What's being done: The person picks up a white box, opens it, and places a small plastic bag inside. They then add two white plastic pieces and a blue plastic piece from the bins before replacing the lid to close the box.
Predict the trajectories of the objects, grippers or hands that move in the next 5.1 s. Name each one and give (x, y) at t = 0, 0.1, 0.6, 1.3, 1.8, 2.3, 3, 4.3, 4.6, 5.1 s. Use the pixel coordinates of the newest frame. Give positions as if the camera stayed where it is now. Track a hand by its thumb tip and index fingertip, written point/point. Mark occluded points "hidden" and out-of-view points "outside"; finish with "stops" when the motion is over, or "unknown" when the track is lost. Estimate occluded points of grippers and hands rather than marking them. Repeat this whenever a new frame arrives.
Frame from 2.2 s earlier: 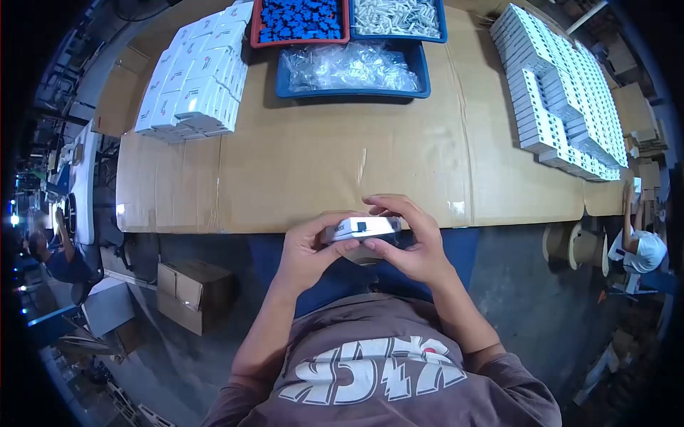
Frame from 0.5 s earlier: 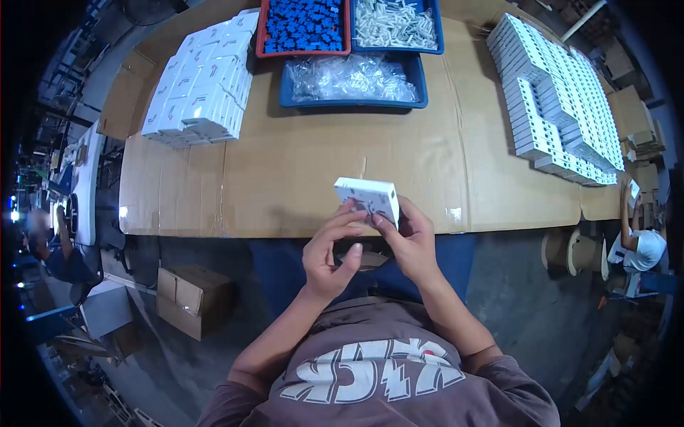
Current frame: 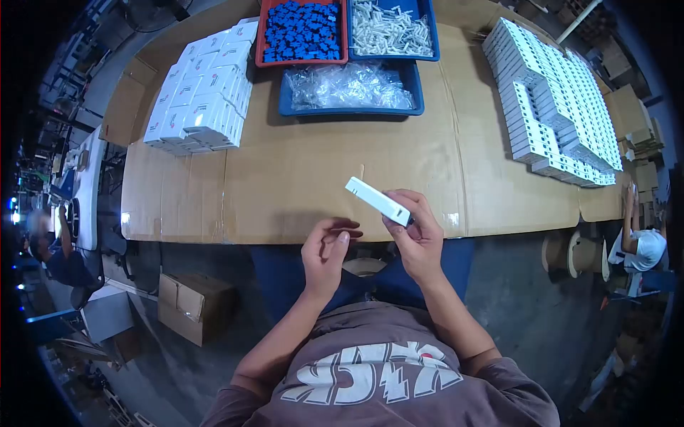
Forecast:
small white plastic box: (378, 202) (380, 202) (376, 212) (547, 190) (606, 179) (601, 172) stops
left hand: (342, 232)/(348, 222) (336, 219)/(354, 215) (338, 204)/(382, 211) (382, 222)/(378, 199) (391, 221)/(381, 201) (394, 218)/(381, 202) (388, 218)/(380, 201) stops
right hand: (387, 221)/(388, 195) (387, 224)/(390, 199) (377, 228)/(397, 195) (535, 192)/(566, 188) (602, 171)/(615, 181) (596, 163)/(607, 165) (595, 163)/(607, 162) (594, 162)/(609, 165) stops

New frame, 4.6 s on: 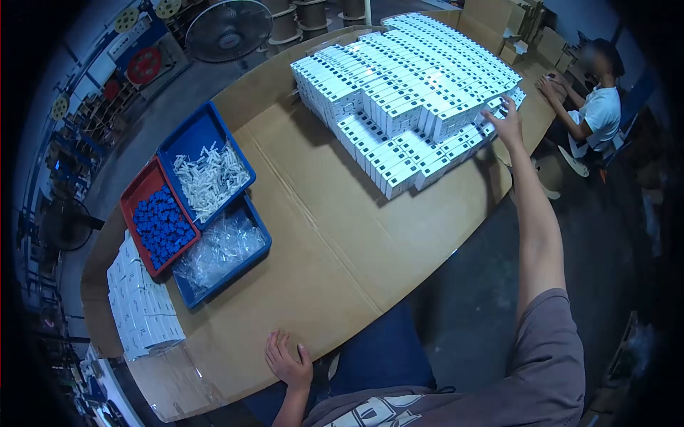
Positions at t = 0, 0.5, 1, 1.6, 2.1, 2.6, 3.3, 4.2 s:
small white plastic box: hidden hidden hidden hidden hidden (95, 279) (121, 242) (56, 295)
left hand: (300, 347)/(286, 336) (300, 347)/(286, 337) (300, 346)/(286, 336) (295, 353)/(278, 343) (231, 369)/(223, 366) (212, 364)/(199, 363) stops
right hand: (483, 112)/(502, 95) (479, 112)/(503, 94) (490, 132)/(507, 120) (304, 351)/(296, 345) (307, 357)/(302, 355) (178, 327)/(176, 322) (129, 239)/(121, 225) (80, 270)/(69, 273)

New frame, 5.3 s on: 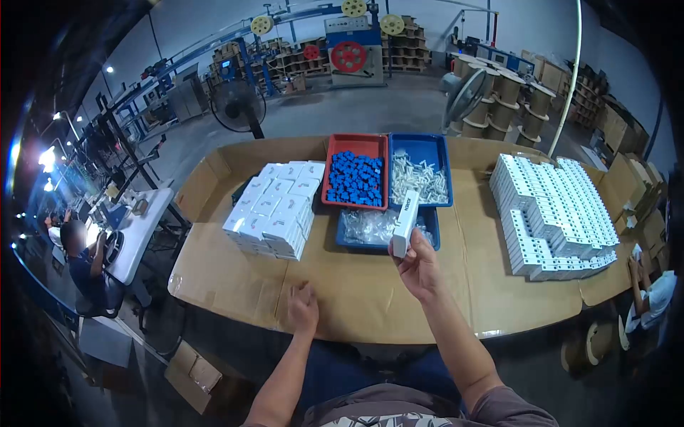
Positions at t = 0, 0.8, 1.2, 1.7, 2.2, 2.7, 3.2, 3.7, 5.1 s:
small white plastic box: (405, 223) (386, 307) (386, 311) (395, 310) (401, 310) (398, 310) (396, 311) (396, 310) (383, 309)
left hand: (318, 290)/(307, 281) (377, 298)/(390, 299) (384, 307)/(398, 315) (394, 311)/(399, 307) (401, 313)/(405, 308) (398, 312)/(401, 305) (397, 314)/(399, 308) (396, 311)/(398, 306) (384, 313)/(380, 296)
right hand: (419, 230)/(404, 225) (403, 312)/(402, 296) (388, 330)/(390, 299) (396, 329)/(400, 300) (402, 328)/(406, 298) (406, 327)/(403, 301) (406, 327)/(402, 302) (406, 325)/(401, 302) (389, 325)/(387, 305)

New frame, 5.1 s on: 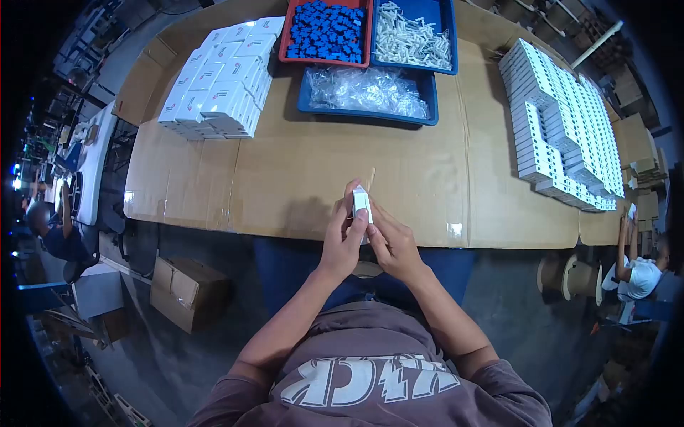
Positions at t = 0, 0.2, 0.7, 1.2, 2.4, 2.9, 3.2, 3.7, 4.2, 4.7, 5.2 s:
small white plastic box: (361, 211) (360, 213) (367, 207) (353, 232) (358, 262) (349, 209) (373, 228) (379, 227) (376, 228) (382, 213) (355, 211)
left hand: (362, 213)/(357, 185) (362, 214)/(356, 187) (372, 228)/(354, 181) (360, 280)/(347, 198) (354, 298)/(357, 226) (326, 213)/(336, 177) (358, 211)/(386, 207) (366, 216)/(390, 224) (364, 215)/(386, 222) (377, 221)/(380, 200) (330, 200)/(362, 204)
right hand: (370, 229)/(367, 199) (370, 229)/(366, 201) (388, 203)/(371, 194) (343, 241)/(351, 208) (375, 263)/(362, 227) (359, 252)/(371, 196) (362, 263)/(374, 201) (376, 256)/(384, 203) (385, 250)/(381, 203) (413, 217)/(380, 194) (369, 240)/(363, 208)

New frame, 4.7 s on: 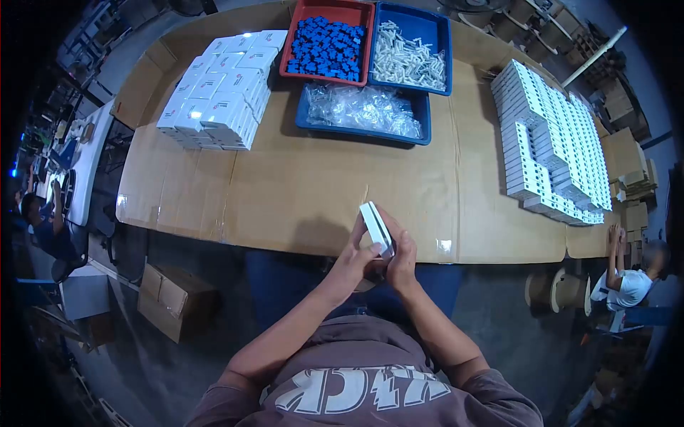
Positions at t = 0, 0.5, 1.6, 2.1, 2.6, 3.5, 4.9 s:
small white plastic box: (376, 230) (350, 227) (361, 233) (359, 228) (352, 227) (361, 229) (346, 228)
left hand: (371, 237)/(374, 217) (326, 216)/(357, 220) (332, 219)/(371, 236) (356, 231)/(342, 201) (364, 257)/(332, 204) (362, 262)/(353, 200) (341, 235)/(340, 209)
right hand: (406, 234)/(375, 211) (364, 255)/(359, 224) (365, 251)/(367, 229) (366, 253)/(362, 216) (363, 259)/(358, 224) (377, 235)/(371, 214) (353, 256)/(357, 221)

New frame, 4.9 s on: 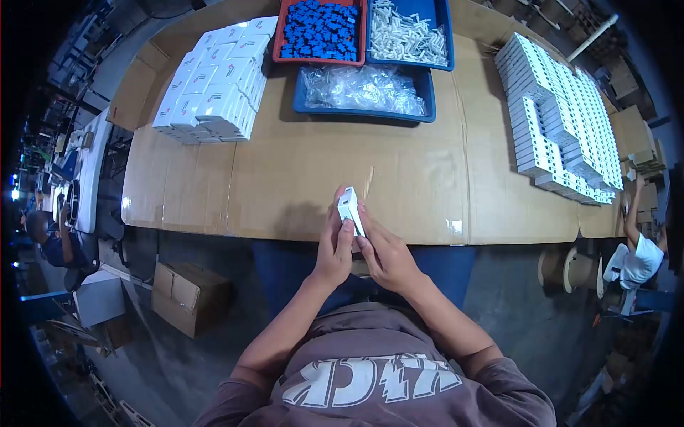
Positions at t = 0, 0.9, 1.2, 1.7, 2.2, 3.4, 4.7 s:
small white plastic box: (351, 213) (345, 219) (345, 220) (349, 204) (354, 220) (370, 227) (353, 215)
left hand: (346, 221)/(344, 193) (336, 226)/(339, 199) (334, 226)/(339, 200) (326, 201)/(349, 192) (330, 208)/(364, 206) (357, 216)/(378, 210) (350, 214)/(370, 214)
right hand: (359, 242)/(362, 206) (356, 244)/(357, 215) (360, 244)/(358, 216) (371, 240)/(363, 205) (356, 250)/(364, 205) (388, 247)/(374, 202) (370, 231)/(367, 209)

